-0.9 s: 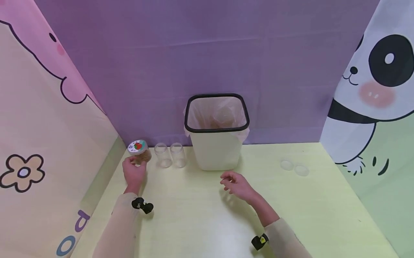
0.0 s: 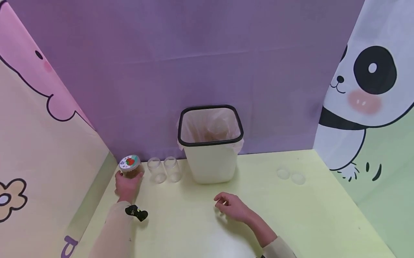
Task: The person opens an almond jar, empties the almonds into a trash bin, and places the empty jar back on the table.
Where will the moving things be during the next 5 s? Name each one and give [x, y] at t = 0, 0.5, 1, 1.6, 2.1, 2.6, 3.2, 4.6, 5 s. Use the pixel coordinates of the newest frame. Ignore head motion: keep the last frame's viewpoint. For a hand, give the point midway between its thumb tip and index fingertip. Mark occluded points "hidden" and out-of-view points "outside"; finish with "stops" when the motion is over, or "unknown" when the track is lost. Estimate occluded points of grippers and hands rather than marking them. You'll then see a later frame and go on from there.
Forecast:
clear almond jar: [132, 170] [131, 171] [131, 177] [130, 187] [137, 188] [151, 188] [182, 186] [208, 190] [210, 192]
white jar lid with colorful label: [129, 163] [129, 164] [129, 170] [128, 179] [139, 179] [157, 178] [191, 179] [222, 185] [227, 186]
left hand: [127, 170] [129, 171] [129, 177] [127, 186] [134, 186] [149, 186] [178, 184] [204, 188] [206, 190]
right hand: [209, 200] [212, 202] [212, 204] [214, 203] [219, 198] [222, 193] [222, 185] [214, 182] [215, 185]

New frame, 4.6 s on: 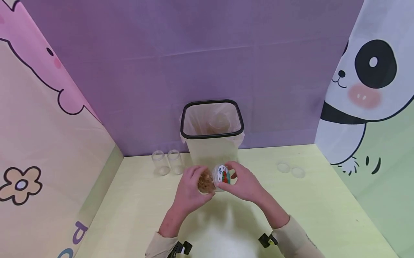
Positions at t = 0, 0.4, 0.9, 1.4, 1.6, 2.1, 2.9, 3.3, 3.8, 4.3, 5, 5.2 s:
clear almond jar: [208, 181] [210, 183] [208, 184] [210, 184] [210, 184] [209, 186] [209, 193] [209, 191] [209, 191] stops
white jar lid with colorful label: [222, 176] [226, 178] [224, 178] [225, 178] [225, 179] [224, 182] [225, 190] stops
left hand: [205, 179] [207, 182] [203, 184] [204, 182] [204, 183] [203, 186] [205, 193] [202, 191] [202, 191] [205, 193] stops
right hand: [214, 173] [216, 176] [214, 177] [216, 179] [216, 180] [215, 183] [215, 190] [217, 185] stops

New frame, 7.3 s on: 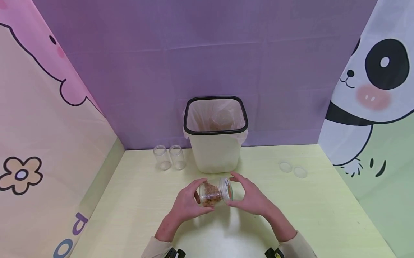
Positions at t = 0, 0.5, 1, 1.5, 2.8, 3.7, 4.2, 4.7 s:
white jar lid with colorful label: [227, 190] [227, 190] [228, 192] [229, 192] [230, 191] [244, 185] [252, 176] [262, 171]
right hand: [222, 185] [220, 187] [222, 189] [225, 181] [224, 186] [236, 182] [245, 175] [256, 170]

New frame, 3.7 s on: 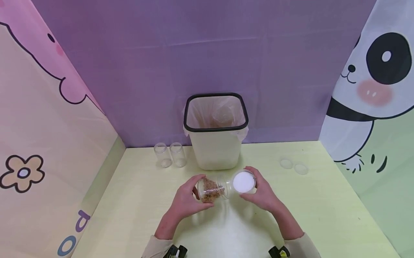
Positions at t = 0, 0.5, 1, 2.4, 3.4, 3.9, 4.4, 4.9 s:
clear almond jar: [213, 189] [212, 188] [212, 189] [211, 189] [210, 189] [209, 190] [207, 190] [204, 189]
white jar lid with colorful label: [244, 182] [252, 173] [262, 168] [282, 172] [287, 174] stops
left hand: [204, 188] [202, 188] [202, 189] [201, 190] [200, 190] [200, 190] [198, 189] [195, 189]
right hand: [236, 179] [245, 172] [256, 167] [276, 172] [281, 176] [281, 177] [277, 151] [259, 123]

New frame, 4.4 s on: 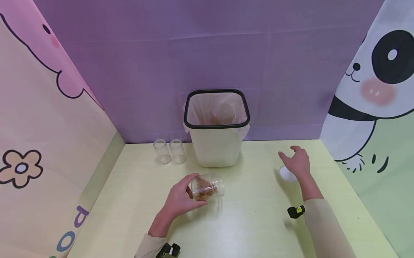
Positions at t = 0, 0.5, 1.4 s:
right hand: [278, 149] [261, 120] [238, 106]

